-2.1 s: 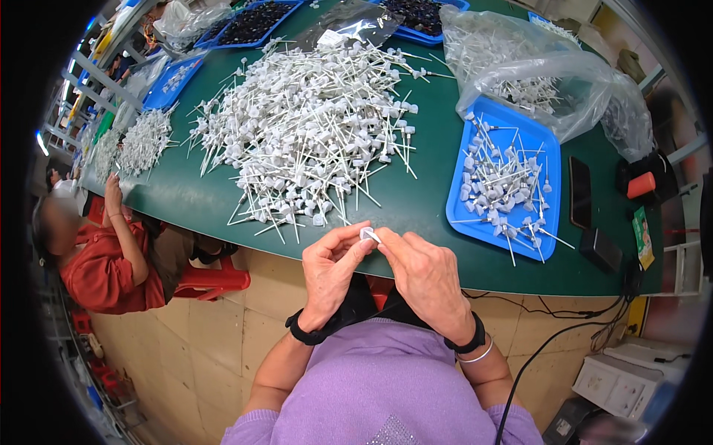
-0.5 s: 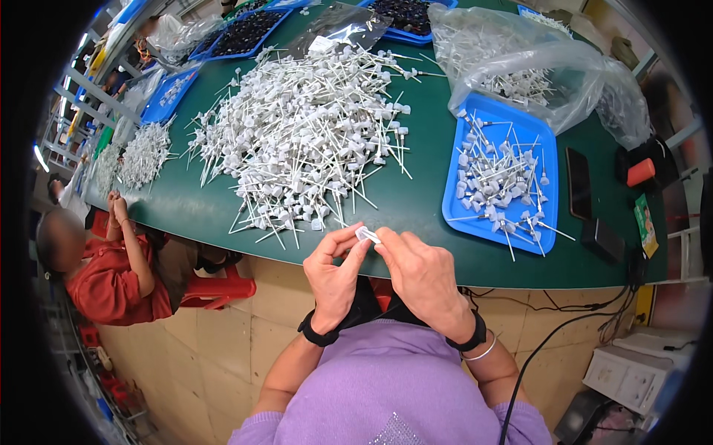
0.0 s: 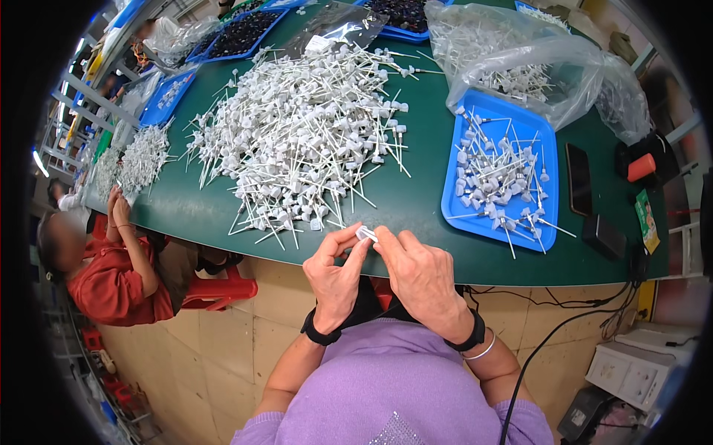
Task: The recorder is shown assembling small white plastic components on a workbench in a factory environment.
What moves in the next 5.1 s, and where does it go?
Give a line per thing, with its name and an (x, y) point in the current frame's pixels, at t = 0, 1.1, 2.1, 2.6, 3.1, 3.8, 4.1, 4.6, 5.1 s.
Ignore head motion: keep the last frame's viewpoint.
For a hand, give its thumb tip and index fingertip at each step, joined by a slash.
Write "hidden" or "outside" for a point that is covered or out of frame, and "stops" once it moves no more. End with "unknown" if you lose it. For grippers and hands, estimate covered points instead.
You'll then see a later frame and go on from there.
small white pointed tool: (372, 236) (374, 239) (457, 247) (427, 245) (434, 243) (397, 238) (397, 240) (387, 249) (385, 248)
white plastic pump with stem: (362, 234) (360, 235) (502, 156) hidden hidden hidden hidden hidden hidden
white plastic pump with stem: hidden hidden hidden hidden (364, 148) (382, 232) (382, 238) (379, 240) (376, 243)
left hand: (364, 241)/(357, 224) (360, 242)/(359, 226) (499, 165)/(493, 138) (368, 130)/(366, 127) (357, 147)/(356, 140) (375, 243)/(369, 234) (379, 245)/(378, 237) (376, 252)/(375, 234) (378, 251)/(377, 238)
right hand: (379, 248)/(382, 236) (381, 242)/(379, 247) (464, 254)/(454, 245) (435, 254)/(430, 244) (440, 251)/(432, 241) (402, 246)/(396, 232) (402, 250)/(398, 236) (392, 258)/(389, 242) (396, 259)/(387, 241)

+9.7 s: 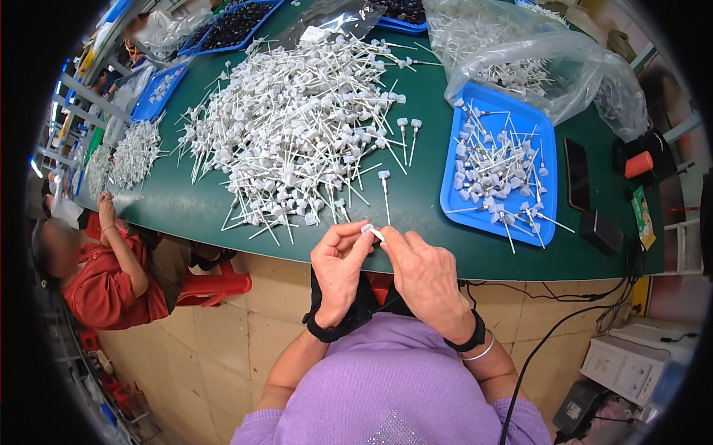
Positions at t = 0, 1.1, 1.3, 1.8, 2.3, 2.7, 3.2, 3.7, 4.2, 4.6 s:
small white pointed tool: (378, 235) (380, 234) (380, 238) (380, 234) (375, 234) (373, 235) (394, 235) (460, 226) (436, 228) (455, 218)
white plastic pump with stem: (367, 229) (368, 230) (367, 232) (365, 229) (365, 231) (364, 232) (369, 230) (432, 197) hidden hidden
white plastic pump with stem: (384, 187) (384, 187) (384, 187) (384, 187) (384, 187) (384, 187) (384, 187) (384, 187) (396, 185) (405, 183)
left hand: (368, 235)/(365, 223) (368, 236)/(367, 223) (366, 239)/(366, 226) (364, 234)/(366, 220) (366, 234)/(366, 223) (364, 235)/(364, 222) (367, 234)/(370, 219) (425, 198)/(431, 183) (393, 188)/(376, 188) (404, 191)/(395, 187)
right hand: (394, 248)/(389, 240) (389, 243)/(389, 238) (388, 243)/(393, 243) (392, 246)/(392, 238) (393, 254)/(388, 238) (387, 248)/(386, 240) (404, 246)/(408, 241) (461, 239)/(461, 221) (445, 241)/(441, 225) (459, 228)/(451, 212)

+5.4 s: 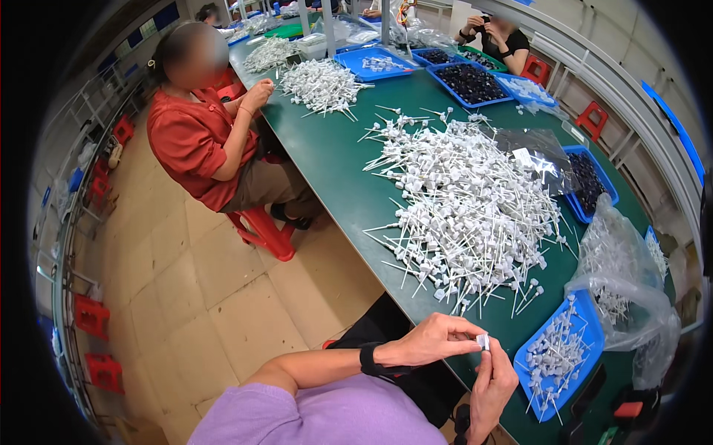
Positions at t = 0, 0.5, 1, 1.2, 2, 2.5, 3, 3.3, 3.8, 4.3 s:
small white pointed tool: (487, 344) (477, 347) (469, 335) (468, 336) stops
white plastic pump with stem: (480, 340) (473, 340) (467, 325) (464, 327) (467, 329) (462, 329) (461, 326) stops
left hand: (476, 347)/(482, 336) (468, 344)/(474, 336) (455, 330)/(466, 319) (452, 332)/(464, 318) (453, 332)/(468, 319) (450, 331)/(461, 318) (450, 326)/(459, 315) stops
right hand: (489, 352)/(492, 338) (479, 356)/(481, 343) (468, 346)/(475, 332) (467, 346)/(473, 333) (465, 347)/(473, 335) (465, 346)/(470, 337) (464, 342)/(463, 336) (464, 344)/(465, 335) (466, 346)/(470, 339) (464, 347)/(470, 334)

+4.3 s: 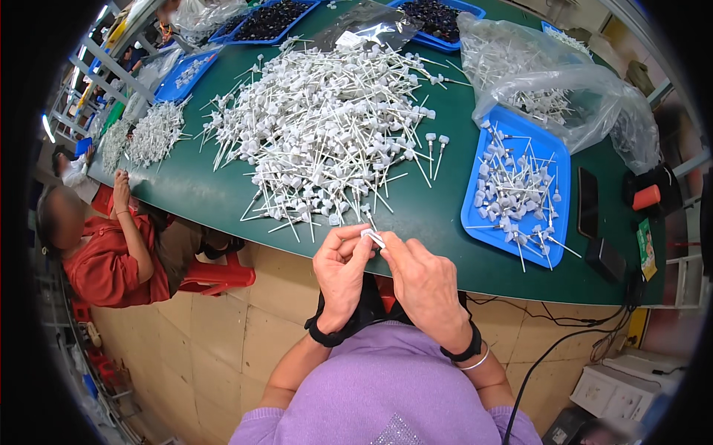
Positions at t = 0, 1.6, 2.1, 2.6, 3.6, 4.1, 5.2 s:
small white pointed tool: (378, 240) (380, 239) (391, 239) (389, 241) (382, 240) (381, 239) (475, 243)
left hand: (368, 239)/(366, 225) (367, 237)/(367, 225) (364, 233)/(365, 225) (372, 235)/(372, 224) (370, 238)/(374, 224) (371, 239)/(373, 226) (438, 147)/(437, 147)
right hand: (391, 255)/(384, 239) (390, 245)/(385, 240) (399, 249)/(396, 245) (399, 252)/(394, 238) (402, 259)/(393, 242) (397, 261)/(395, 243) (477, 252)/(474, 237)

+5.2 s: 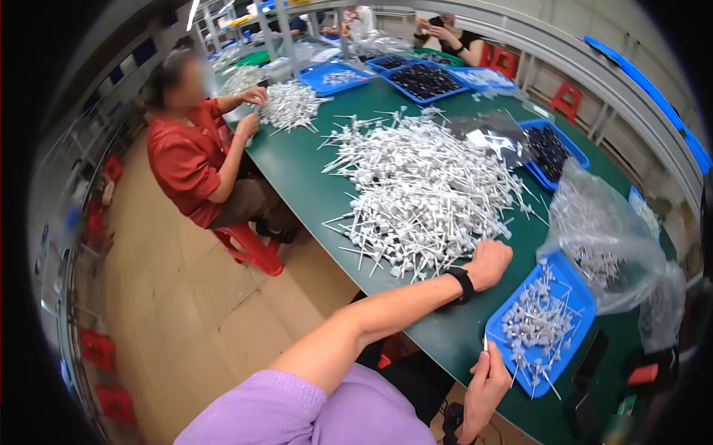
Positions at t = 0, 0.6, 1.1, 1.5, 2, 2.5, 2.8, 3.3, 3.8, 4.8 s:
small white pointed tool: (486, 345) (455, 316) (422, 319) (436, 304) (427, 303) (431, 304) (427, 305) (427, 312) (416, 309) (418, 307)
white plastic pump with stem: hidden (449, 306) (410, 292) (413, 296) (422, 302) (425, 302) (423, 303) (420, 307) (412, 303) (412, 302)
left hand: (497, 261)/(496, 260) (437, 318)/(447, 306) (407, 299)/(416, 290) (407, 304)/(417, 293) (416, 307)/(423, 297) (422, 311)/(426, 299) (420, 311)/(425, 300) (417, 315)/(421, 304) (408, 310)/(416, 300) (407, 310)/(414, 294)
right hand: (484, 352)/(487, 340) (456, 323)/(458, 310) (433, 322)/(434, 316) (437, 315)/(440, 301) (427, 311)/(428, 299) (437, 311)/(436, 299) (433, 315)/(431, 302) (432, 323)/(431, 310) (422, 322)/(423, 307) (420, 321)/(425, 308)

